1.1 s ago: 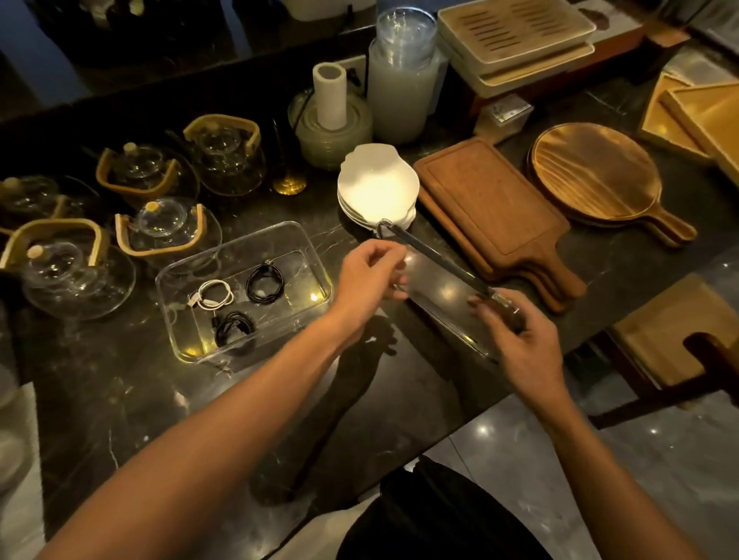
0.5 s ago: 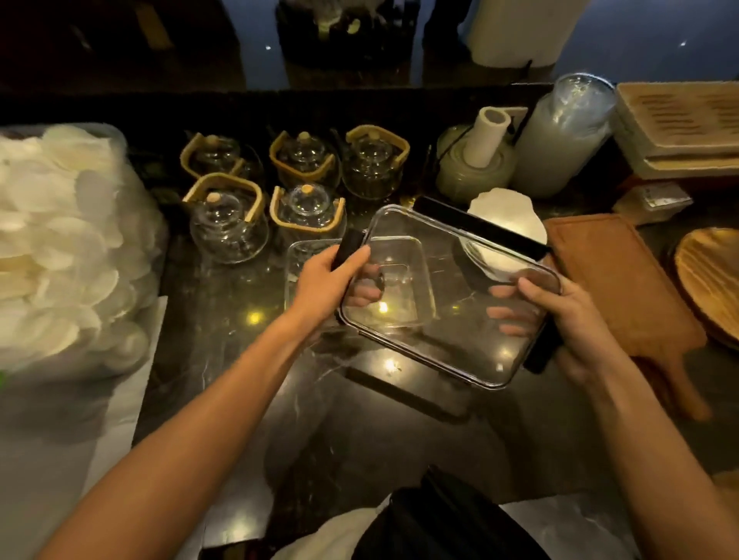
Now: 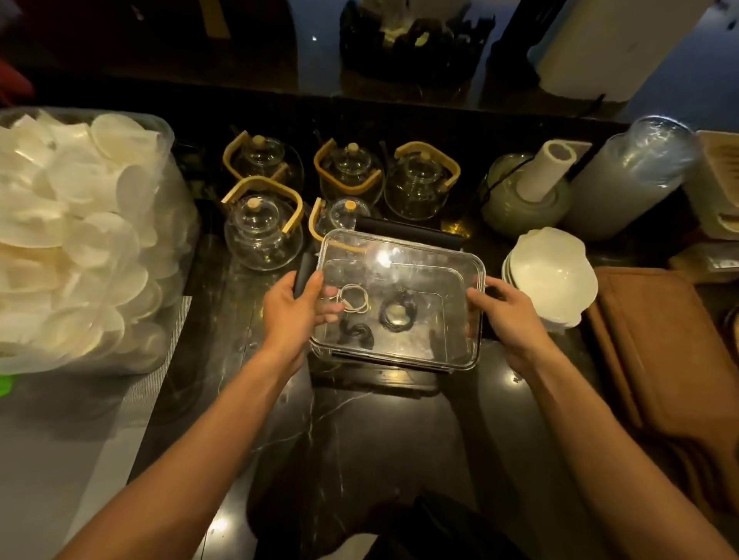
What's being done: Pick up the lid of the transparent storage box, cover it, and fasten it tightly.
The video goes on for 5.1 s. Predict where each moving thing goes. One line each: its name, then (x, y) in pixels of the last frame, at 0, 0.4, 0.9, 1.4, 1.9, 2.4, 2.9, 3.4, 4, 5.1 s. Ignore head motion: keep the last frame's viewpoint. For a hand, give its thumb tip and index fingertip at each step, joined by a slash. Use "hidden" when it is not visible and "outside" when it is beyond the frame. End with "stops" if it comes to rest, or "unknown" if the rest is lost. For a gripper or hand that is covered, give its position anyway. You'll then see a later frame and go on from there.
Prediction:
transparent box lid with black latches: (397, 298) (388, 298) (388, 305) (391, 311) (389, 308) (393, 310) (395, 318) stops
left hand: (317, 273)/(323, 274) (313, 280)/(316, 297) (311, 286)/(318, 308) (313, 291)/(311, 317) (314, 292)/(319, 309) (313, 292)/(314, 317) (318, 303)/(317, 325) (318, 303)/(319, 323) (308, 307)/(311, 318) (338, 357)/(325, 361)
right hand: (470, 291)/(465, 284) (463, 281)/(462, 282) (463, 288)/(458, 297) (466, 291)/(461, 306) (465, 288)/(459, 303) (473, 288)/(474, 311) (471, 296)/(469, 313) (476, 296)/(474, 317) (476, 299)/(459, 318) (447, 364)/(446, 367)

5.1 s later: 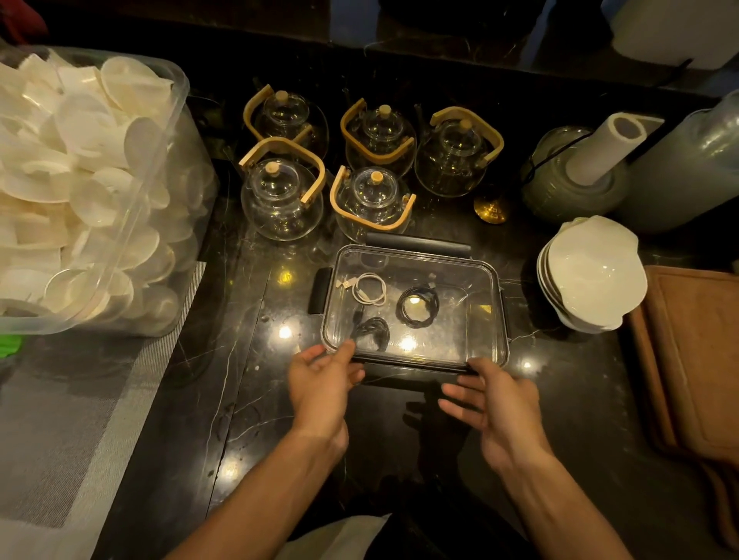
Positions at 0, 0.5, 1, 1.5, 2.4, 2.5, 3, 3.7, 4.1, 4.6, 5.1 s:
left hand: (351, 342)/(338, 344) (352, 347)/(344, 354) (323, 304)/(304, 299) (334, 294)/(339, 287) (378, 386)/(323, 288) (377, 385)/(325, 285) (374, 382)/(328, 285) (379, 356)/(345, 276) (352, 282)/(328, 250) (340, 273)/(344, 274) (343, 271)/(340, 278)
right hand: (467, 361)/(466, 363) (464, 372)/(456, 387) (504, 318)/(508, 321) (489, 302)/(490, 300) (419, 268)/(426, 249) (426, 267)/(433, 251) (425, 265)/(431, 258) (428, 270)/(434, 253) (461, 263)/(459, 260) (477, 274)/(460, 279) (465, 272)/(460, 278)

